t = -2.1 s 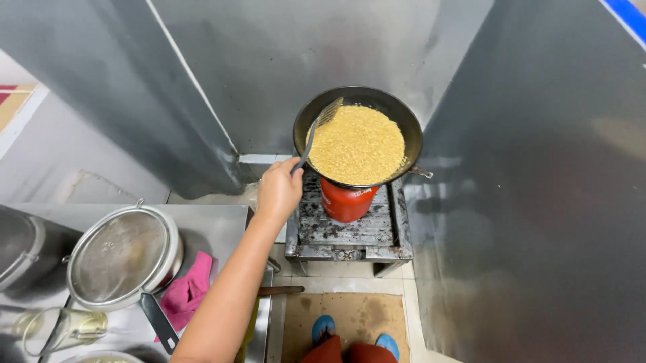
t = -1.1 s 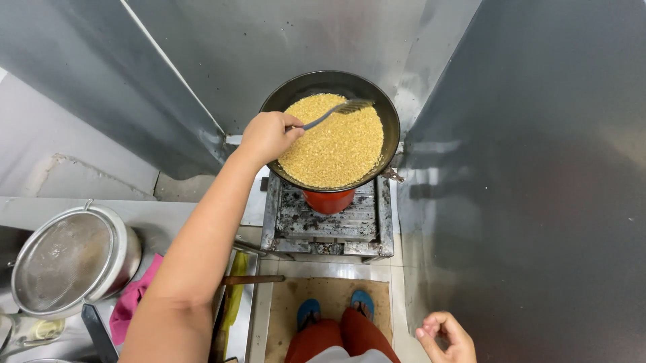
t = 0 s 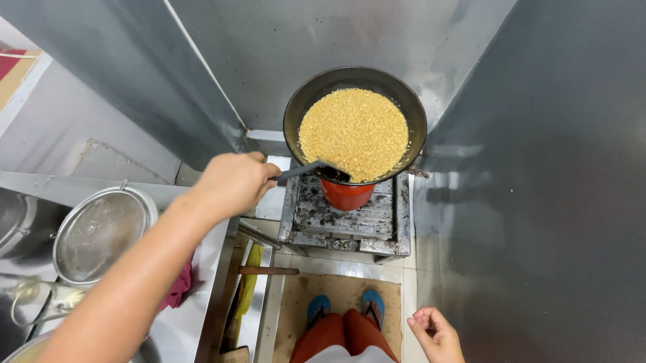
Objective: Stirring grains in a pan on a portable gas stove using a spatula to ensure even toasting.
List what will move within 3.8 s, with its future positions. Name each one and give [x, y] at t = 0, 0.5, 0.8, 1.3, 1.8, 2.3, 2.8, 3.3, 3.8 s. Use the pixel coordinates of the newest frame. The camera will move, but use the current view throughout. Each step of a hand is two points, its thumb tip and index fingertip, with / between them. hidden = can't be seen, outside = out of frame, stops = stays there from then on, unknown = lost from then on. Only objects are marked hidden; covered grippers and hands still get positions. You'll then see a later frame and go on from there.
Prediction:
gray slotted spatula: [307, 168] [323, 119] [316, 110] [314, 154] [282, 151] [304, 121] [294, 168] [323, 135] [303, 108]
left hand: [275, 180]/[275, 181] [298, 143]/[299, 140] [297, 141]/[296, 135] [282, 179]/[288, 177] [223, 168]/[245, 172] [249, 140]/[268, 140] [260, 177]/[264, 179] [300, 161]/[301, 155] [287, 128]/[289, 127]
right hand: [411, 322]/[415, 322] [419, 326]/[424, 328] [419, 328]/[425, 330] [413, 326]/[417, 327] [412, 327]/[415, 328] [415, 332]/[419, 335] [420, 333]/[424, 337] [422, 336]/[426, 339] [429, 337]/[433, 341]

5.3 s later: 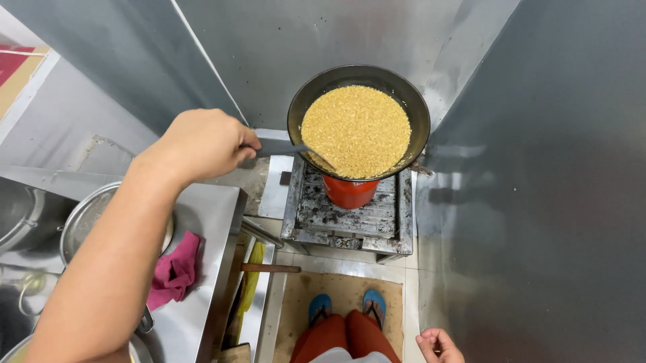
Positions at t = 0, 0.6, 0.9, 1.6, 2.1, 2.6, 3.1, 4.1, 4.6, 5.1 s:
gray slotted spatula: [291, 149] [308, 150] [316, 168] [309, 157] [300, 171] [297, 192] [293, 194] [300, 165] [308, 147] [329, 129]
left hand: [245, 151]/[254, 154] [269, 170]/[274, 167] [282, 191]/[287, 188] [288, 215]/[290, 203] [287, 215]/[288, 206] [289, 218]/[290, 209] [287, 217]/[288, 208] [284, 203]/[283, 192] [269, 162]/[274, 171] [301, 152]/[302, 148]
right hand: [418, 336]/[423, 341] [379, 228]/[386, 219] [371, 188]/[379, 184] [367, 180]/[374, 179] [366, 172]/[377, 169] [372, 166]/[384, 164] [371, 165]/[384, 163] [368, 210]/[379, 202] [438, 293]/[445, 288] unknown

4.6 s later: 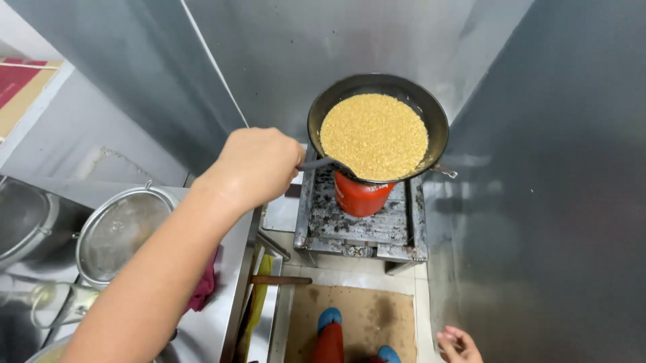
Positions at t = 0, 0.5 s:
gray slotted spatula: [321, 162] [344, 147]
left hand: [277, 173]/[281, 183] [311, 167]/[313, 163]

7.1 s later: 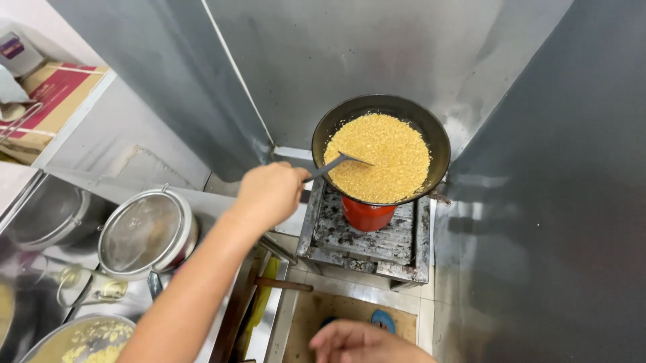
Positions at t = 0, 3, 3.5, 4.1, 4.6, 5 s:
gray slotted spatula: [329, 166] [348, 139] [350, 174] [337, 201] [361, 158] [332, 135]
left hand: [291, 184]/[308, 178] [329, 170]/[334, 160] [311, 217]/[332, 195] [305, 217]/[313, 214] [340, 186]/[343, 177] [319, 155]/[320, 152]

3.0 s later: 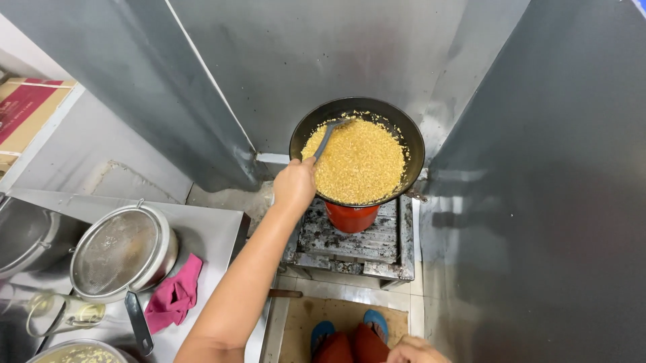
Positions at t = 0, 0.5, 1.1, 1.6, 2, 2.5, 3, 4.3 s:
gray slotted spatula: [325, 139] [329, 174] [316, 201] [338, 157] [308, 136] [328, 124] [360, 143] [294, 143]
left hand: [308, 171]/[313, 160] [293, 219]/[312, 196] [284, 220]/[293, 216] [320, 186]/[322, 177] [297, 157]/[298, 153] [307, 137]/[313, 134] [333, 148]/[336, 149] [258, 142]/[266, 145]

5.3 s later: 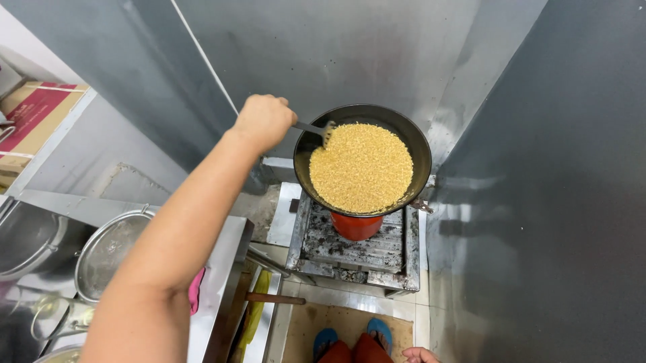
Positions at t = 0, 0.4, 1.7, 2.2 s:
gray slotted spatula: [312, 129] [297, 156] [334, 184] [297, 206]
left hand: [274, 123]/[287, 128] [258, 146]/[264, 153] [292, 217]/[315, 197] [259, 216]/[271, 215]

